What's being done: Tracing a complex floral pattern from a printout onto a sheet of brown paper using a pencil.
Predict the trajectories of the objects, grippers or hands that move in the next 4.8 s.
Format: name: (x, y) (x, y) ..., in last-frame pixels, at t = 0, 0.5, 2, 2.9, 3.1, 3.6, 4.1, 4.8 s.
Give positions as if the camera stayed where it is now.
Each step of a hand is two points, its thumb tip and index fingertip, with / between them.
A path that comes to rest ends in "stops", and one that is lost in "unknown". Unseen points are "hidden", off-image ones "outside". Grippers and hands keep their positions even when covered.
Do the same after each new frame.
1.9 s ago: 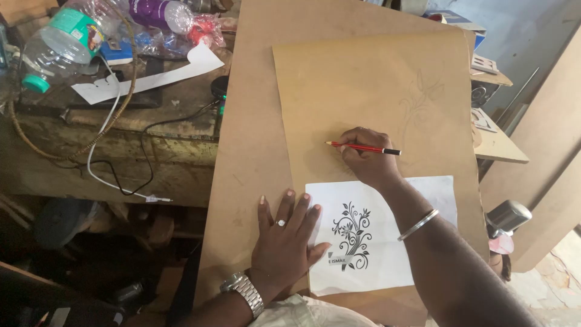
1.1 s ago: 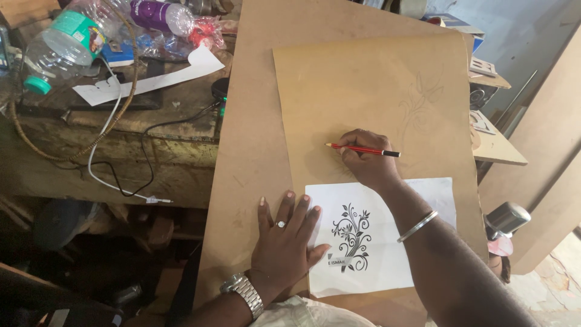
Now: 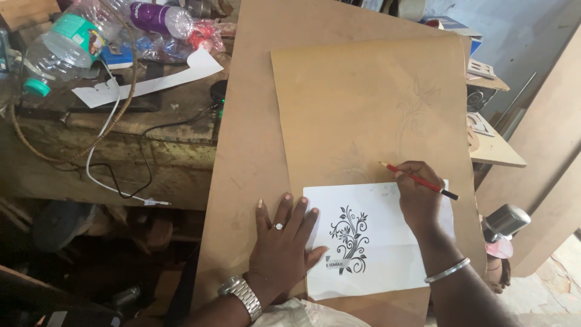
red and black pencil: (418, 180) (417, 182) (410, 169) (404, 149) (401, 143) (389, 128) (371, 122) (351, 130)
right hand: (402, 173)/(398, 170) (399, 175)/(397, 172) (394, 162)/(391, 158) (388, 143)/(385, 140) (386, 137)/(383, 134) (373, 123)/(371, 120) (355, 117)/(353, 115) (332, 127)/(332, 125)

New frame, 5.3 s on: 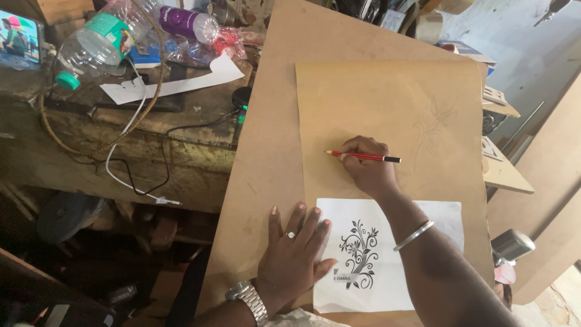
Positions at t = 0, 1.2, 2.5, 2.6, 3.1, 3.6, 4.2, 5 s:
red and black pencil: (363, 156) (378, 171) stops
right hand: (346, 156)/(345, 153) (361, 174)/(357, 170) (364, 168)/(363, 166) (364, 169)/(364, 165) stops

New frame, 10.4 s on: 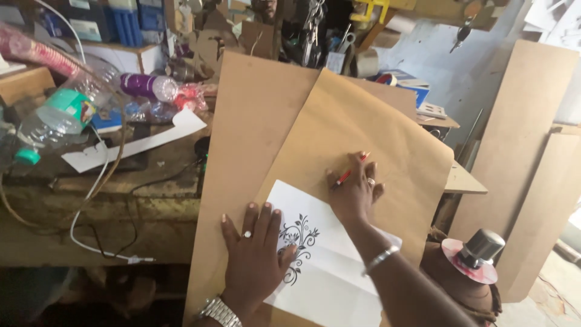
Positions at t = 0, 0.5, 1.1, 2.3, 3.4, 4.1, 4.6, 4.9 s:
red and black pencil: (350, 172) (363, 201) (357, 211) (377, 227) (394, 129) stops
white floral pattern printout: (325, 263) (316, 254) (293, 240) (285, 192) (278, 156) stops
brown paper sheet: (340, 209) (342, 213) (327, 216) (315, 196) (306, 162) (302, 158) stops
left hand: (293, 248)/(275, 213) (284, 238)/(274, 199) (275, 211)/(279, 171) (300, 180)/(302, 142) (316, 132)/(307, 97) stops
right hand: (330, 173)/(352, 155) (343, 213)/(351, 183) (336, 215)/(358, 191) (357, 247)/(364, 210) (391, 127)/(380, 123) (378, 134)/(374, 131) stops

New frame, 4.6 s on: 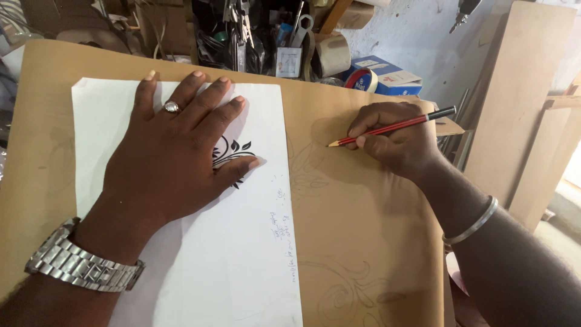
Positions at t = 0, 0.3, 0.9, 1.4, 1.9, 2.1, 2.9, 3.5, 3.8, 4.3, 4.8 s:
left hand: (256, 164)/(236, 102) (255, 165)/(235, 103) (256, 166)/(236, 103) (257, 166)/(236, 103) (256, 167)/(235, 103) (257, 166)/(236, 103) (214, 134)/(227, 104) (172, 118)/(200, 87) (185, 118)/(201, 89) (184, 116)/(201, 89) (188, 113)/(201, 90)
right hand: (365, 142)/(358, 136) (365, 140)/(358, 135) (366, 138)/(359, 133) (368, 135)/(362, 131) (367, 135)/(360, 131) (366, 134)/(360, 131) (368, 132)/(361, 129) (367, 134)/(359, 131) (367, 134)/(360, 131) (369, 134)/(361, 133) (364, 130)/(358, 127)

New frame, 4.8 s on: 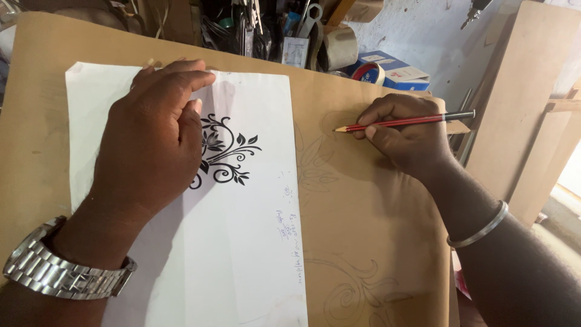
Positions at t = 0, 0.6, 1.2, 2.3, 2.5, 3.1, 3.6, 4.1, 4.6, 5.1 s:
red and black pencil: (405, 122) (404, 122) (404, 122) (407, 125) (405, 124) (405, 123) (406, 125) (407, 127) (416, 134) (359, 192)
white floral pattern printout: (188, 203) (188, 203) (188, 203) (188, 203) (188, 203) (188, 203) (188, 203) (188, 203) (188, 203) (155, 241)
brown paper sheet: (241, 200) (241, 200) (241, 200) (241, 200) (241, 200) (241, 200) (241, 200) (241, 200) (241, 200) (233, 238)
left hand: (193, 103)/(208, 79) (193, 108)/(209, 83) (194, 107)/(210, 82) (197, 106)/(211, 85) (197, 106)/(211, 85) (196, 106)/(210, 86) (196, 107)/(212, 87) (200, 110)/(214, 87) (220, 120)/(218, 77) (220, 130)/(207, 78)
right hand: (372, 128)/(366, 125) (369, 123)/(365, 121) (370, 124)/(365, 122) (376, 132)/(368, 131) (373, 130)/(366, 127) (370, 121)/(365, 120) (371, 127)/(367, 125) (375, 133)/(368, 131) (386, 131)/(381, 119) (331, 201)/(341, 161)

